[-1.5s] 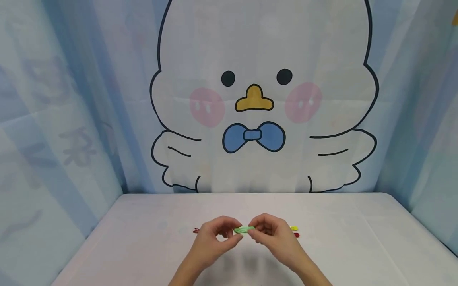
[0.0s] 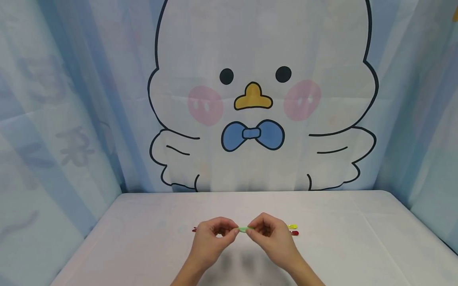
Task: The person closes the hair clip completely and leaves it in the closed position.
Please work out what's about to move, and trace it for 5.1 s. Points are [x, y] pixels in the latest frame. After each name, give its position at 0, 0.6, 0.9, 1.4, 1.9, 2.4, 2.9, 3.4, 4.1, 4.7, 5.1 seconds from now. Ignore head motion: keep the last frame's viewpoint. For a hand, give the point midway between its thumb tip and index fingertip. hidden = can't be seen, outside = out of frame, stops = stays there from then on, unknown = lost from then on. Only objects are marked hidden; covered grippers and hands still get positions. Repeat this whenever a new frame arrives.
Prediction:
light green snap hair clip: [243, 230] [242, 230] [243, 228] [245, 230] [246, 230] [250, 228] [256, 226] [261, 225] [265, 225] [274, 227] [281, 229]
dark red snap hair clip: hidden hidden hidden hidden hidden [216, 241] [216, 241] [216, 241] [216, 237] [215, 228] [217, 223]
left hand: [240, 227] [240, 227] [239, 226] [240, 225] [239, 226] [228, 225] [214, 228] [211, 235] [212, 234] [212, 227] [213, 222]
right hand: [249, 229] [248, 229] [247, 227] [246, 230] [248, 230] [253, 229] [259, 227] [264, 225] [268, 225] [277, 227] [284, 230]

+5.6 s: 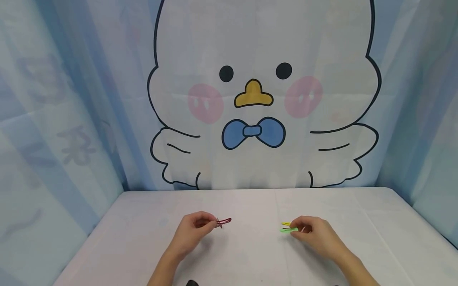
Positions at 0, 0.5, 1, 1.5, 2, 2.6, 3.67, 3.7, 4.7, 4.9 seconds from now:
dark red snap hair clip: [223, 222] [228, 222] [232, 224] [235, 225] [236, 224] [238, 221] [241, 220] [241, 220] [244, 223] [245, 222]
left hand: [219, 220] [223, 222] [227, 223] [229, 224] [231, 223] [232, 220] [235, 218] [236, 219] [240, 221] [242, 222]
right hand: [291, 230] [293, 233] [294, 235] [295, 236] [292, 228] [272, 217] [252, 216] [252, 216] [250, 221] [251, 221]

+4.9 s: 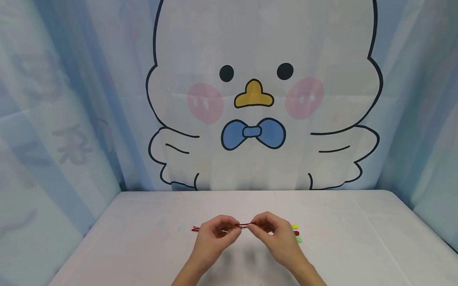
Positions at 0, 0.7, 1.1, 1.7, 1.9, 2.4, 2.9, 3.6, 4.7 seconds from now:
left hand: [241, 225] [238, 226] [238, 227] [237, 228] [237, 227] [238, 225] [236, 225] [236, 226] [228, 227]
right hand: [250, 224] [248, 228] [248, 229] [248, 230] [248, 230] [247, 227] [245, 229] [245, 232] [254, 230]

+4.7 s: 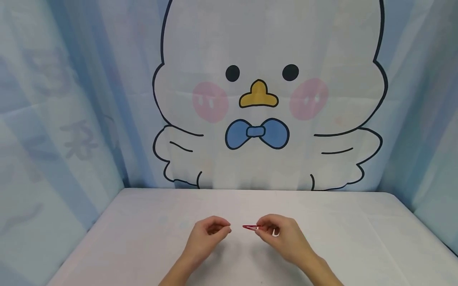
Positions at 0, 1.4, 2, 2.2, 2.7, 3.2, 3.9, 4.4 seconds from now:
dark red snap hair clip: [252, 227] [288, 235] [293, 242] [296, 245] [297, 248] [299, 249] stops
left hand: [231, 225] [195, 218] [198, 224] [198, 225] [199, 227] [201, 227] [199, 226] [200, 222]
right hand: [257, 229] [290, 236] [296, 242] [298, 244] [300, 246] [301, 247] [299, 239] [287, 227]

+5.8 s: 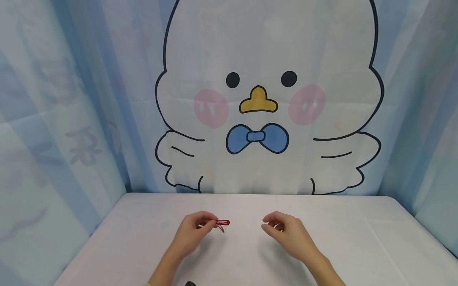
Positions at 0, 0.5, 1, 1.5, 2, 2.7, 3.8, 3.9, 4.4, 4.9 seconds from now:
red snap hair clip: [222, 222] [228, 225] [234, 229] [238, 232] [241, 234] stops
left hand: [218, 219] [224, 222] [230, 225] [234, 227] [237, 229] [239, 226] [241, 227] stops
right hand: [264, 223] [258, 223] [254, 224] [251, 223] [248, 225] [248, 227] [250, 229] stops

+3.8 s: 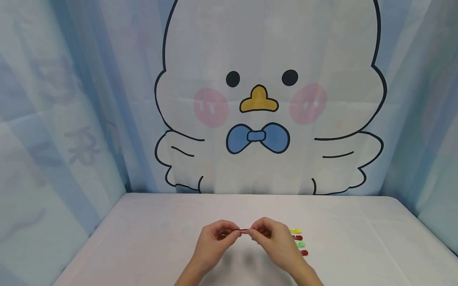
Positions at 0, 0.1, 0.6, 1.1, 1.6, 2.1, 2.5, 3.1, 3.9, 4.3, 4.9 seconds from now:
red snap hair clip: [243, 231] [243, 231] [242, 232] [242, 234] [243, 232] [243, 231] [243, 232] [243, 230] [246, 228] [252, 224] [258, 225]
left hand: [241, 228] [241, 228] [240, 229] [240, 231] [240, 230] [238, 227] [237, 227] [237, 226] [217, 220] stops
right hand: [250, 230] [249, 230] [248, 232] [249, 233] [249, 232] [247, 231] [247, 232] [247, 231] [250, 229] [257, 226] [263, 226]

